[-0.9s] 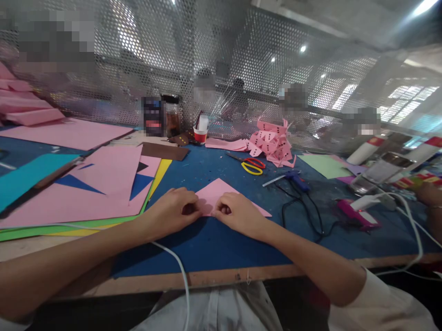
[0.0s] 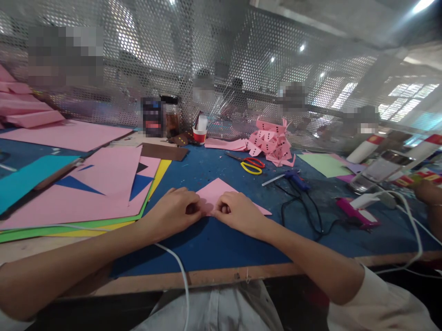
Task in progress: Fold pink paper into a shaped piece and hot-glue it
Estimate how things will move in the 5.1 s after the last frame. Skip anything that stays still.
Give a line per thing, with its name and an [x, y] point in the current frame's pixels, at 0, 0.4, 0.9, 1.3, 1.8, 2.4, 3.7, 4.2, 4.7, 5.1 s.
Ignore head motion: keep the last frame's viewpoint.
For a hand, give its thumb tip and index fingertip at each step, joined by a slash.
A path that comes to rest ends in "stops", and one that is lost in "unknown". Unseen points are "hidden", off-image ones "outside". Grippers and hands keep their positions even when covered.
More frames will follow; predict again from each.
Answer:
left hand: [201, 210]/[193, 214] [204, 210]/[194, 215] [210, 210]/[205, 214] stops
right hand: [213, 213]/[220, 214] [218, 215]/[219, 214] [217, 215]/[220, 214] [222, 215]/[223, 214] [231, 214]/[228, 214] [239, 215]/[238, 214] [259, 214]/[257, 214] [258, 213]/[257, 212] [258, 213]/[257, 212] [262, 216]/[258, 213]

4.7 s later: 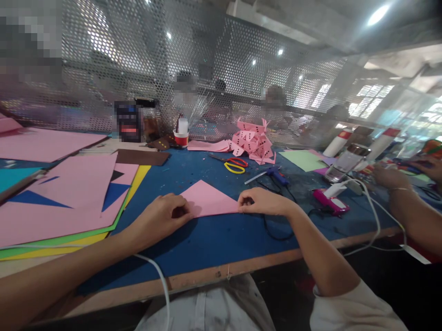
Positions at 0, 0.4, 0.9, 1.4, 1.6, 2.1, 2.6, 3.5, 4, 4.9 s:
right hand: [240, 211]/[239, 210] [244, 213]/[240, 211] [244, 211]/[241, 210] [249, 211]/[242, 210] [251, 210]/[242, 210] [229, 215]/[228, 211] [208, 215]/[212, 212] stops

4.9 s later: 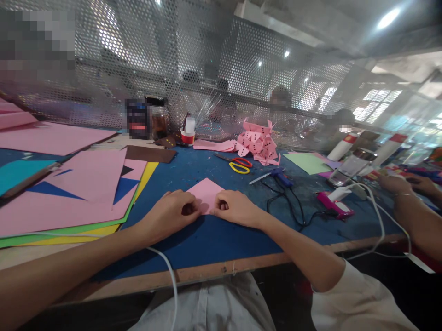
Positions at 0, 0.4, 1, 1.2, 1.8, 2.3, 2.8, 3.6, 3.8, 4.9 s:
left hand: [200, 210]/[192, 213] [200, 210]/[201, 214] [198, 212]/[201, 212] [187, 214]/[187, 216] [169, 215]/[168, 218] [154, 216]/[154, 218] [176, 214]/[175, 217] [197, 210]/[190, 214] [196, 210]/[190, 214] [198, 213]/[207, 215]

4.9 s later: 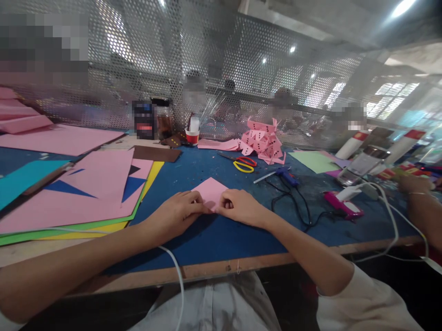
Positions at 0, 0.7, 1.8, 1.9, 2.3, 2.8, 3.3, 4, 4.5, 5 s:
right hand: [215, 210]/[223, 210] [221, 210]/[226, 210] [232, 210]/[236, 210] [234, 211]/[235, 210] [233, 210]/[236, 209] [234, 209]/[237, 209] [240, 209]/[243, 208] [240, 208]/[243, 208] [243, 208]/[246, 208] [249, 206]/[251, 207]

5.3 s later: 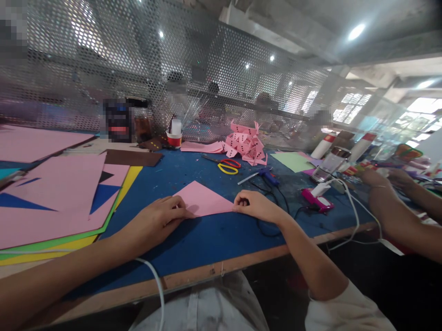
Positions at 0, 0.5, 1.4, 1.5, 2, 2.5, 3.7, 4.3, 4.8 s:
left hand: [185, 216]/[196, 218] [185, 216]/[196, 218] [186, 215]/[197, 218] [186, 216]/[197, 218] [183, 215]/[190, 217] [176, 216]/[174, 220] [164, 219]/[161, 221] [154, 221]/[153, 222] [149, 221]/[147, 223]
right hand: [233, 209]/[236, 209] [238, 209]/[236, 208] [240, 201]/[235, 201] [232, 197]/[231, 199] [198, 215]/[199, 213] stops

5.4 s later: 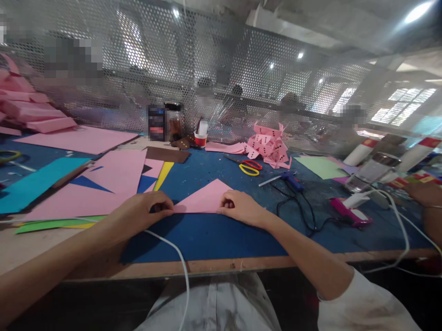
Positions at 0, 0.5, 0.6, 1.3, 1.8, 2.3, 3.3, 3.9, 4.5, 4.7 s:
left hand: [173, 209]/[172, 210] [175, 210]/[171, 211] [175, 210]/[172, 210] [183, 209]/[174, 212] [183, 207]/[174, 211] [183, 207]/[178, 208] [194, 208]/[188, 210] [193, 207]/[187, 210] [195, 212]/[211, 214] [195, 211]/[213, 213]

